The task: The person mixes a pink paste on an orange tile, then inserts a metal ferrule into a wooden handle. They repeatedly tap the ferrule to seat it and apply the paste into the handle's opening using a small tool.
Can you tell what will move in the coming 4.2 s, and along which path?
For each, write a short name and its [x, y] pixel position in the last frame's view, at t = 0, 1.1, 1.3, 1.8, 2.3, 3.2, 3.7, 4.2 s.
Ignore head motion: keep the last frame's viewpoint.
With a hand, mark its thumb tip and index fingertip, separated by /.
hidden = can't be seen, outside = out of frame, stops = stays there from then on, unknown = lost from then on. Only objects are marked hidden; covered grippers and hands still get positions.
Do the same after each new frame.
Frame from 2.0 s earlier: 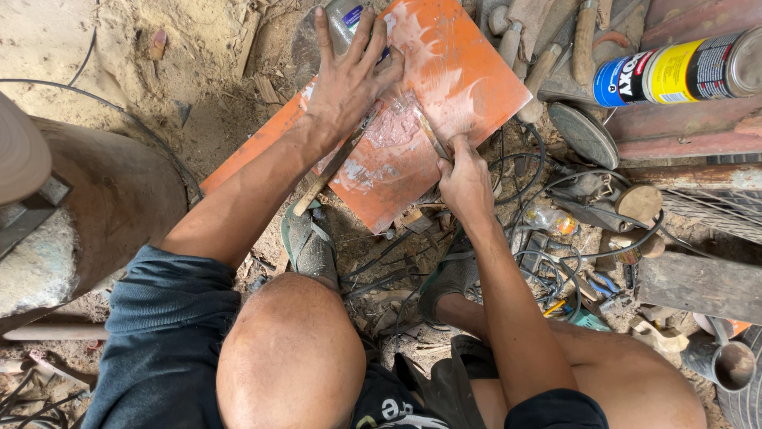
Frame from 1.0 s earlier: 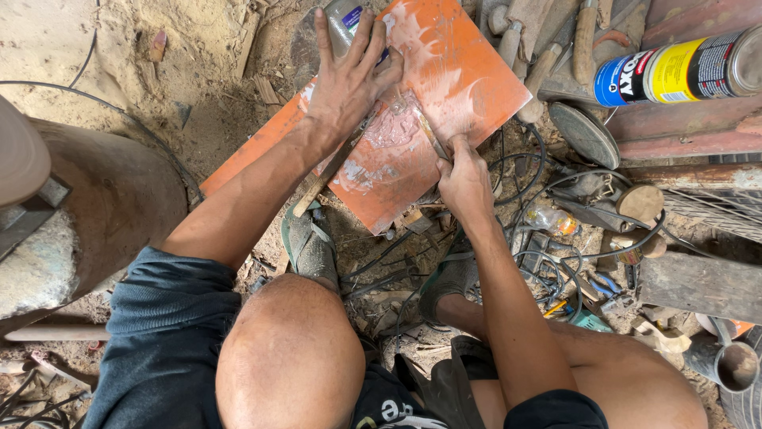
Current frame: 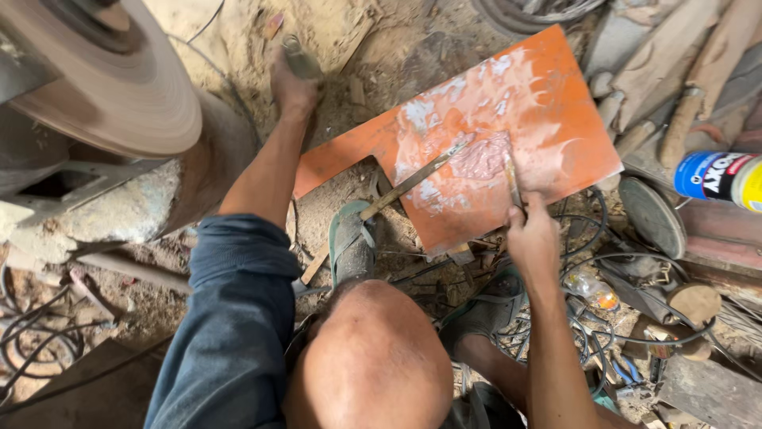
small glass bottle: [301, 60] [291, 72] stops
flat mixing stick: [413, 180] [413, 180] [423, 173] [405, 190] [406, 186] [430, 172] [447, 176] [437, 178]
flat mixing stick: [513, 181] [511, 180] [503, 174] [460, 172] [476, 176] [499, 181] [485, 181] [476, 172]
left hand: [315, 64]/[277, 15] [339, 125]/[307, 95] [384, 215]/[392, 181] [362, 216]/[362, 209] [370, 193]/[382, 176] [396, 177]/[405, 167] [402, 194]/[412, 180] [393, 196]/[406, 191]
right hand: [516, 210]/[517, 202] [513, 201]/[521, 183] [497, 202]/[501, 190] [468, 207]/[470, 183] [485, 201]/[482, 188] [505, 202]/[504, 184] [484, 198]/[488, 195] [487, 197]/[486, 178]

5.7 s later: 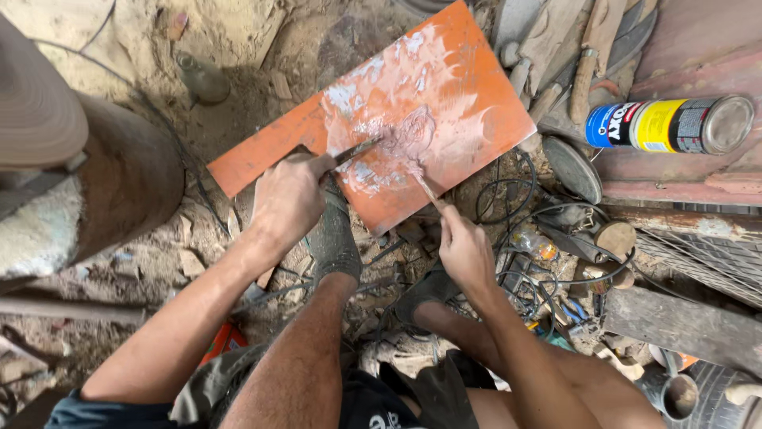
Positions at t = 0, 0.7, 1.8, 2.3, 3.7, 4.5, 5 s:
flat mixing stick: [429, 191] [444, 159] [440, 137] [440, 160] [411, 167] [448, 143] [414, 175]
left hand: [316, 181]/[333, 165] [312, 193]/[336, 181] [320, 185]/[336, 174] [315, 194]/[328, 181] [307, 200]/[330, 181] [311, 194]/[328, 177] [330, 196]/[340, 184]
right hand: [442, 219]/[437, 204] [451, 185]/[447, 175] [452, 186]/[443, 158] [447, 188]/[439, 171] [442, 192]/[431, 176] [454, 186]/[444, 169] [446, 201]/[432, 170]

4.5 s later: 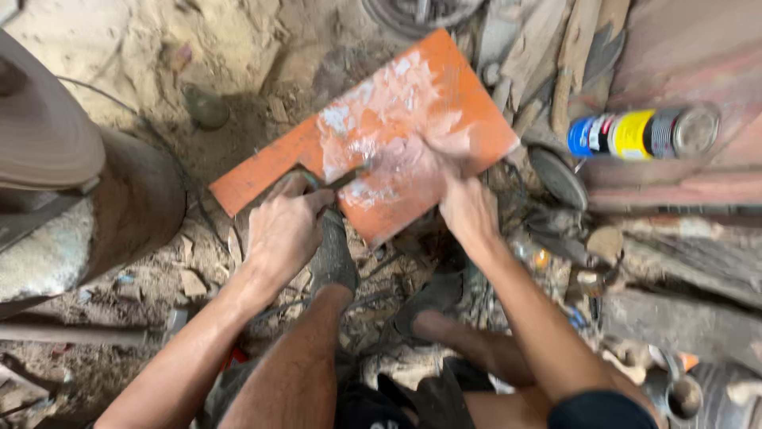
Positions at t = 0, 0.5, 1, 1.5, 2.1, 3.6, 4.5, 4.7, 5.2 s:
flat mixing stick: [342, 181] [350, 180] [347, 177] [343, 175] [346, 172] [356, 186] [374, 194] [368, 189] [363, 188]
flat mixing stick: [439, 158] [409, 190] [443, 160] [424, 179] [409, 191] [389, 175] [389, 212] [430, 176] [436, 154]
left hand: [311, 211]/[328, 194] [330, 211]/[339, 200] [321, 208]/[334, 195] [320, 214]/[332, 197] [325, 209]/[334, 194] [334, 213]/[339, 199] [367, 224]/[361, 199] [358, 210]/[360, 199] [351, 204]/[356, 195]
right hand: [447, 199]/[437, 183] [441, 213]/[426, 184] [455, 210]/[444, 181] [442, 209]/[430, 188] [442, 212]/[426, 191] [413, 211]/[413, 198] [385, 204]/[379, 200] [435, 202]/[438, 191] [440, 185]/[440, 172]

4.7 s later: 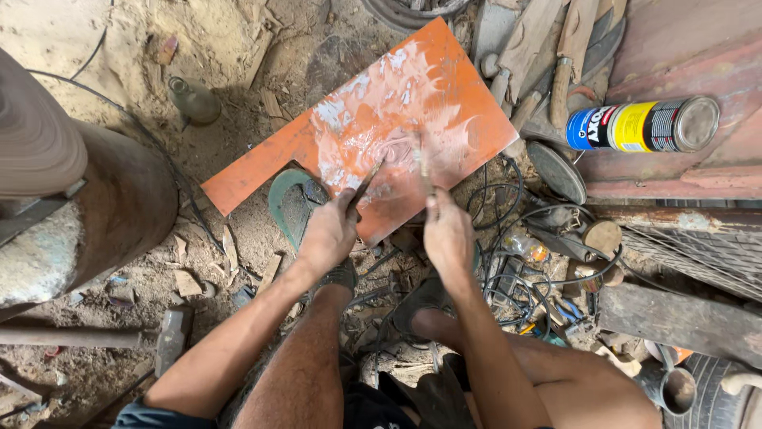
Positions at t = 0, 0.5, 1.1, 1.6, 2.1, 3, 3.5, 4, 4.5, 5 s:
flat mixing stick: [363, 187] [358, 186] [355, 171] [355, 170] [355, 172] [350, 163] [349, 152] [335, 158] stops
flat mixing stick: [426, 173] [431, 150] [435, 156] [405, 176] [408, 169] [419, 173] [435, 174] [466, 190] stops
left hand: [353, 208]/[355, 197] [346, 203]/[351, 193] [323, 204]/[345, 183] [316, 198]/[344, 179] [332, 193]/[344, 185] [325, 186]/[330, 179] [314, 167]/[320, 157] [310, 224]/[308, 209] [306, 278]/[306, 260] [307, 274]/[307, 259]
right hand: [431, 200]/[434, 188] [436, 182]/[436, 169] [445, 192]/[442, 169] [429, 194]/[420, 167] [428, 203]/[427, 186] [439, 200]/[431, 176] [456, 208]/[454, 179] [524, 135]/[534, 117] [493, 136]/[507, 101] [482, 126]/[494, 123]

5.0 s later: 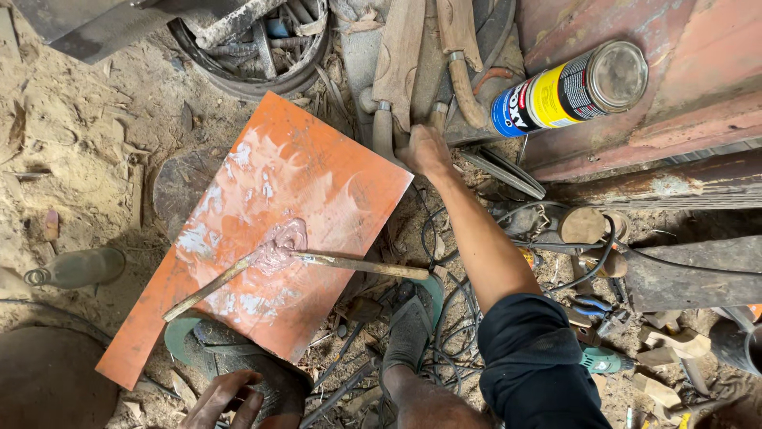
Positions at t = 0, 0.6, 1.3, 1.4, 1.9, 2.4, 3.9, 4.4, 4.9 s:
carved wooden handle: hidden [449, 181] outside outside outside outside outside outside outside
left hand: [257, 393]/[254, 374] [277, 402]/[276, 380] outside outside outside outside outside outside outside
right hand: [397, 150]/[410, 142] [458, 180]/[468, 177] outside outside outside outside outside outside outside

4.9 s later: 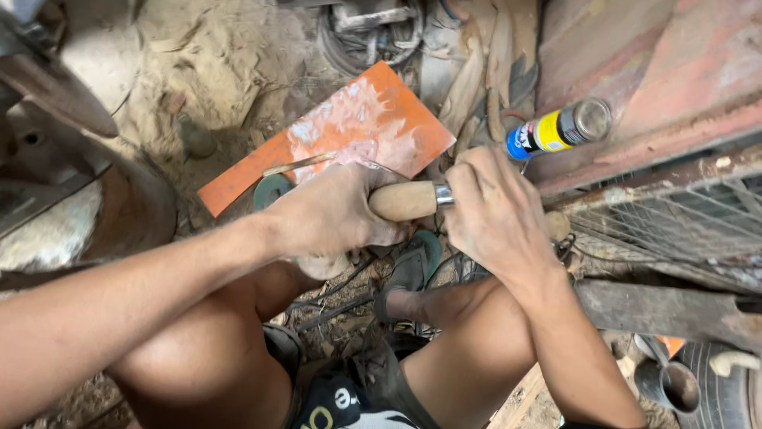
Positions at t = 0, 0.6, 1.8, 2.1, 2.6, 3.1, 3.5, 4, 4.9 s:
carved wooden handle: [399, 201] [412, 192] [441, 207] [444, 207] [442, 222] [427, 194] [361, 170] [399, 231] [400, 200]
metal ferrule ring: [444, 194] [449, 195] [408, 153] [414, 146] [424, 135] [433, 125] [448, 169] [442, 178] [431, 194]
left hand: [403, 240]/[419, 202] [391, 213]/[388, 177] [416, 155]/[411, 161] [432, 161]/[412, 160] [443, 154]/[422, 170] [465, 165]/[463, 141] [402, 181]/[393, 159] [404, 261]/[389, 244] [403, 235]/[397, 206]
right hand: [461, 200]/[462, 180] [455, 196]/[454, 185] [444, 226]/[416, 220] [431, 227]/[423, 225] [425, 241]/[417, 235] [436, 209]/[410, 192] [429, 161]/[454, 159] [476, 165]/[479, 203] [434, 208]/[432, 179]

